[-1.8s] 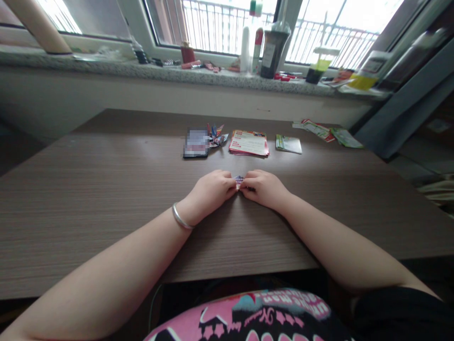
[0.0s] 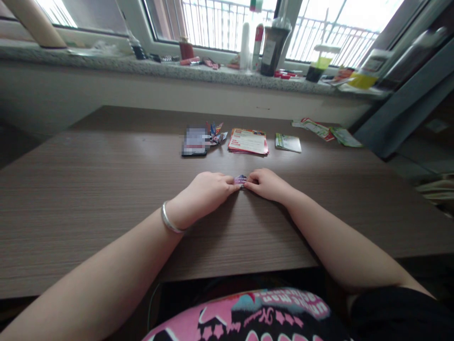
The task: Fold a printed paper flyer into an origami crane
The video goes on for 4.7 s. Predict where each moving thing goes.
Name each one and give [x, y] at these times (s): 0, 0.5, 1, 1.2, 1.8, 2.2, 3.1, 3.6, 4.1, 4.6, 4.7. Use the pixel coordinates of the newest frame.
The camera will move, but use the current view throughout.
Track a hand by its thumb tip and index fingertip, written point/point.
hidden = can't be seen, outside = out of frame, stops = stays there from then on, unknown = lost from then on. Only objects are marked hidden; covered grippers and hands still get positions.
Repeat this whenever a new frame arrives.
right hand: [243, 185]/[249, 190] [242, 184]/[248, 188] [242, 183]/[250, 186] [242, 183]/[250, 186] [245, 180]/[252, 187] [246, 185]/[253, 188] [249, 185]/[255, 189] [253, 187]/[256, 189] [249, 185]/[243, 185] [251, 185]/[247, 188] [253, 185]/[249, 188]

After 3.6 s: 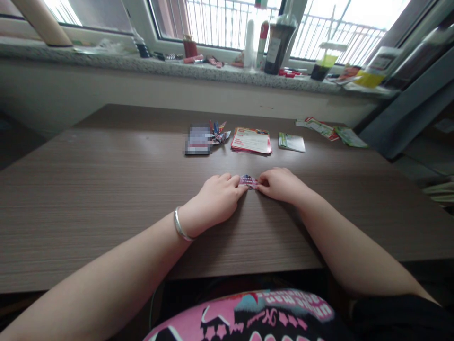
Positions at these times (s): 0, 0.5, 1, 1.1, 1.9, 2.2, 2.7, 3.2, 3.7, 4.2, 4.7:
left hand: [236, 195]/[245, 190] [236, 195]/[247, 185] [235, 193]/[242, 187] [234, 193]/[241, 188] [232, 191]/[240, 186] [233, 192]/[239, 187] [236, 189]/[244, 182] [238, 190]/[242, 185] [243, 194]/[242, 183] [238, 185]/[237, 186] [236, 186]/[234, 188]
right hand: [257, 187]/[260, 189] [253, 185]/[247, 185] [255, 185]/[251, 188] [257, 185]/[253, 188] [262, 188]/[258, 192] [261, 190]/[258, 193] [254, 188]/[254, 189] [254, 187]/[247, 185] [251, 188]/[248, 186] [248, 187]/[248, 185] [244, 190]/[243, 188]

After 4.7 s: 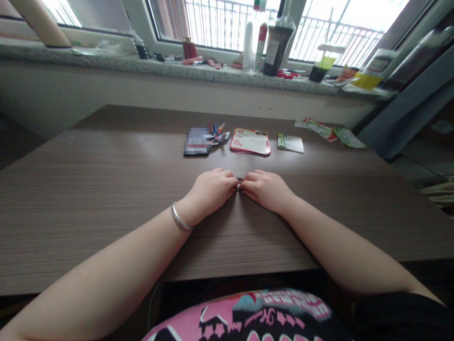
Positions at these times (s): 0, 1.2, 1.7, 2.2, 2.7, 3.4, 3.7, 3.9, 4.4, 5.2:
right hand: [242, 191]/[241, 189] [245, 184]/[247, 187] [245, 184]/[249, 188] [243, 185]/[249, 189] [243, 185]/[249, 189] [246, 186]/[252, 190] [246, 186]/[248, 187] [247, 189]/[245, 191] [248, 188]/[244, 191] [257, 189]/[250, 192]

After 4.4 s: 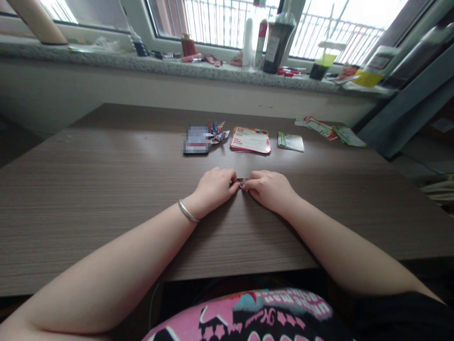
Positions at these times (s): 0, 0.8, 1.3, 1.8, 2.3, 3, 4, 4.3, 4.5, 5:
left hand: [239, 184]/[233, 184] [234, 186]/[231, 184] [230, 185]/[233, 188] [237, 185]/[241, 185] stops

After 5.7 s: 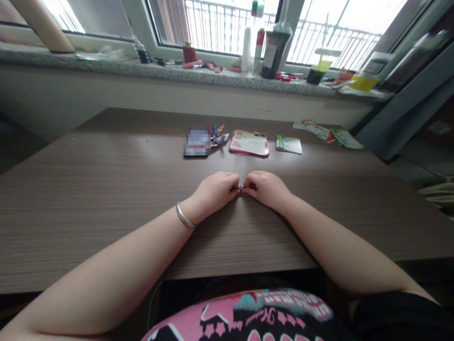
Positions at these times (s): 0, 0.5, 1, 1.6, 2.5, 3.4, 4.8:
left hand: [239, 191]/[235, 190] [234, 189]/[236, 188] [233, 188]/[239, 190] [233, 186]/[238, 188] [233, 188]/[237, 192] [238, 191]/[233, 194] [239, 203]/[243, 197]

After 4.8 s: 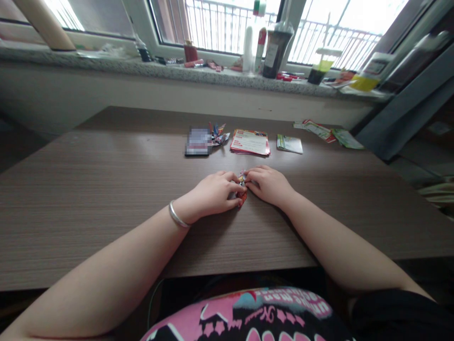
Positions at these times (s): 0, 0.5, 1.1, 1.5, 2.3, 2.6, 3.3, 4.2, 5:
left hand: [241, 201]/[245, 195] [240, 203]/[245, 196] [238, 198]/[239, 191] [234, 189]/[236, 189] [235, 190]/[236, 190] [235, 191]/[236, 190] [237, 189]/[233, 188] [239, 186]/[237, 189] [239, 185]/[233, 186]

